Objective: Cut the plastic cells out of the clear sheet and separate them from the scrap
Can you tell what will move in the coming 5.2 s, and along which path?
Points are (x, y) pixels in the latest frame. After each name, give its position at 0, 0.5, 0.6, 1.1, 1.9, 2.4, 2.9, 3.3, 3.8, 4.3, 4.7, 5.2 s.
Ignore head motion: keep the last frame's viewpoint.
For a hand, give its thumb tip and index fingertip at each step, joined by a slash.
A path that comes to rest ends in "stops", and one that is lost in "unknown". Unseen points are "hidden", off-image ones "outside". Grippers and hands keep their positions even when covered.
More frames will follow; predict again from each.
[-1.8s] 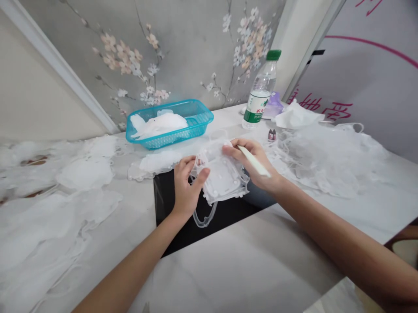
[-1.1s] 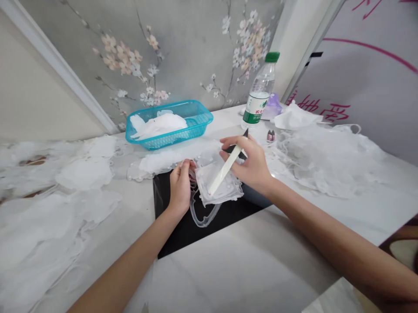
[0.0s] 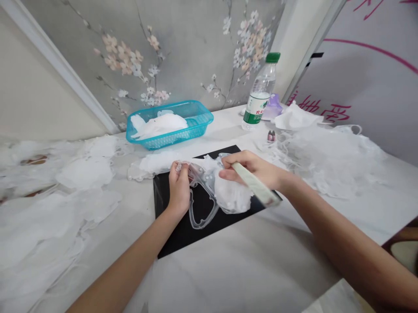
white craft knife: (251, 181) (265, 149) (244, 158) (218, 192) (242, 166) (221, 177) (246, 168) (237, 163) (235, 171) (269, 147) (271, 152) (260, 155)
clear molded plastic sheet: (221, 186) (224, 187) (224, 187) (215, 192) (222, 184) (221, 189) (225, 183) (226, 183) (226, 185) (236, 180) (236, 177) (232, 178)
left hand: (189, 163)/(187, 168) (189, 165)/(189, 169) (194, 164)/(194, 169) (206, 165)/(205, 168) (195, 171)/(202, 179) (204, 165)/(206, 180) (201, 173)/(204, 181) (207, 173)/(207, 168) (203, 169)/(203, 177) (202, 178)/(192, 187) (213, 172)/(208, 153) (212, 169)/(211, 182)
right hand: (219, 175)/(243, 174) (241, 130)/(267, 146) (235, 140)/(256, 149) (209, 171)/(223, 173) (230, 151)/(245, 154) (215, 165)/(227, 163) (229, 148)/(245, 155) (223, 151)/(237, 153) (220, 154)/(236, 157) (253, 133)/(269, 141) (232, 145)/(251, 148) (235, 145)/(252, 150)

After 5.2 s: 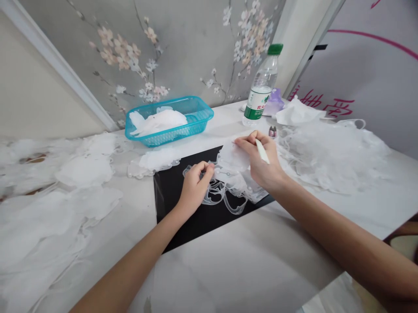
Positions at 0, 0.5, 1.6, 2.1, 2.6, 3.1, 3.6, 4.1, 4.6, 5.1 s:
white craft knife: (261, 150) (268, 152) (266, 168) (253, 182) (273, 181) (301, 138) (265, 143) (274, 145) (256, 151) (257, 153)
clear molded plastic sheet: (233, 174) (237, 174) (233, 172) (227, 178) (227, 184) (229, 181) (227, 182) stops
left hand: (213, 165)/(212, 178) (217, 179)/(215, 187) (212, 175)/(213, 172) (211, 167)/(225, 175) (221, 179)/(221, 166) (223, 184)/(227, 167) (224, 179)/(221, 160) (222, 184)/(223, 172) (214, 185)/(221, 168) (214, 187)/(222, 168)
right hand: (236, 141)/(253, 145) (244, 136)/(261, 145) (238, 137)/(255, 152) (231, 142)/(247, 162) (239, 137)/(229, 159) (257, 122)/(248, 149) (229, 142)/(232, 165) (232, 141)/(233, 166) (224, 150)/(226, 171) (227, 150)/(229, 173)

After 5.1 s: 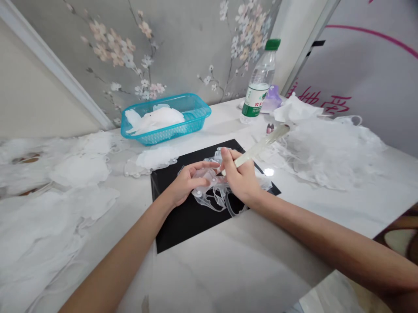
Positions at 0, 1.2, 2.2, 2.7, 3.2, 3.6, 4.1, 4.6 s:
white craft knife: (253, 150) (247, 161) (245, 153) (253, 156) (248, 153) (252, 154) (244, 155) (251, 154)
right hand: (224, 148)/(226, 171) (216, 158)/(220, 173) (216, 155)/(222, 173) (224, 151)/(223, 171) (217, 153)/(221, 171) (223, 151)/(224, 171) (214, 155)/(220, 172) (222, 152)/(224, 171)

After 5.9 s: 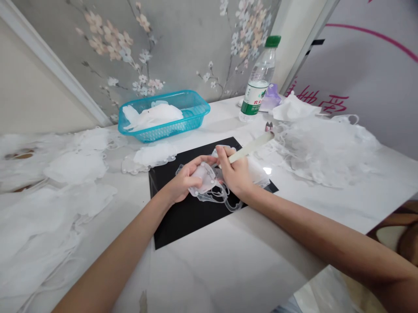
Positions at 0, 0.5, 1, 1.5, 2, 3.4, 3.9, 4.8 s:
white craft knife: (247, 150) (253, 149) (260, 155) (234, 171) (266, 143) (237, 159) (247, 152) (231, 155)
clear molded plastic sheet: (221, 180) (221, 179) (218, 178) (213, 173) (228, 169) (222, 165) (222, 165) (219, 167)
translucent plastic cell piece: (204, 177) (203, 171) (168, 157) (163, 162) (155, 155) (155, 159) stops
left hand: (203, 187)/(216, 161) (207, 179)/(210, 159) (175, 161)/(158, 149) (158, 161)/(146, 155) (161, 153)/(152, 149) (171, 156)/(167, 150) (199, 152)/(199, 158) (195, 155)/(189, 146)
right hand: (218, 147)/(222, 165) (225, 142)/(225, 161) (229, 139)/(223, 148) (217, 143)/(220, 156) (237, 121)/(242, 146) (217, 147)/(234, 140) (221, 140)/(240, 138) (219, 153)/(231, 144)

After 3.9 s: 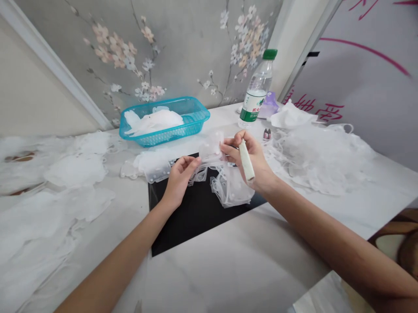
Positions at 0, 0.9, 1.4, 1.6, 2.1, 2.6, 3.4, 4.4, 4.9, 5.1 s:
white craft knife: (246, 159) (230, 162) (273, 145) (270, 159) (235, 171) (235, 174) (232, 174) (230, 178) (226, 182) (229, 177)
left hand: (199, 158)/(198, 164) (195, 161)/(189, 152) (201, 168)/(198, 152) (203, 170)/(200, 152) (206, 173)/(201, 151) (206, 173)/(201, 151) (208, 175)/(204, 153) (208, 174)/(204, 153) (208, 177)/(207, 155) (206, 176)/(203, 152)
right hand: (221, 147)/(239, 145) (218, 160)/(230, 151) (246, 127)/(234, 136) (249, 129)/(241, 141) (209, 173)/(219, 180) (210, 172)/(220, 180) (210, 175)/(217, 182) (211, 175)/(217, 182) stops

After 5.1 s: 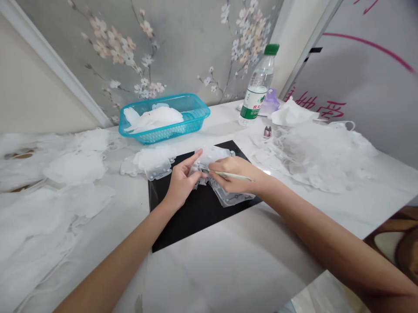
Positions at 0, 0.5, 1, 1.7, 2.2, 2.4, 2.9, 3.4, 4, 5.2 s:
white craft knife: (229, 175) (236, 174) (238, 171) (247, 165) (218, 182) (219, 181) (218, 176) (216, 183) (223, 183) (224, 173)
left hand: (206, 173)/(203, 150) (201, 171)/(199, 150) (197, 170)/(195, 148) (198, 166)/(191, 149) (205, 167)/(199, 156) (207, 167)/(198, 155) (203, 171)/(198, 160) (201, 162)/(197, 159) (201, 168)/(198, 153) (199, 166)/(199, 174)
right hand: (213, 173)/(216, 178) (214, 174)/(222, 181) (213, 173)/(224, 179) (218, 150)/(207, 150) (207, 168)/(206, 162) (210, 168)/(205, 161) (214, 162)/(210, 158) (204, 171)/(201, 166) (204, 165)/(200, 165) (210, 157)/(211, 159)

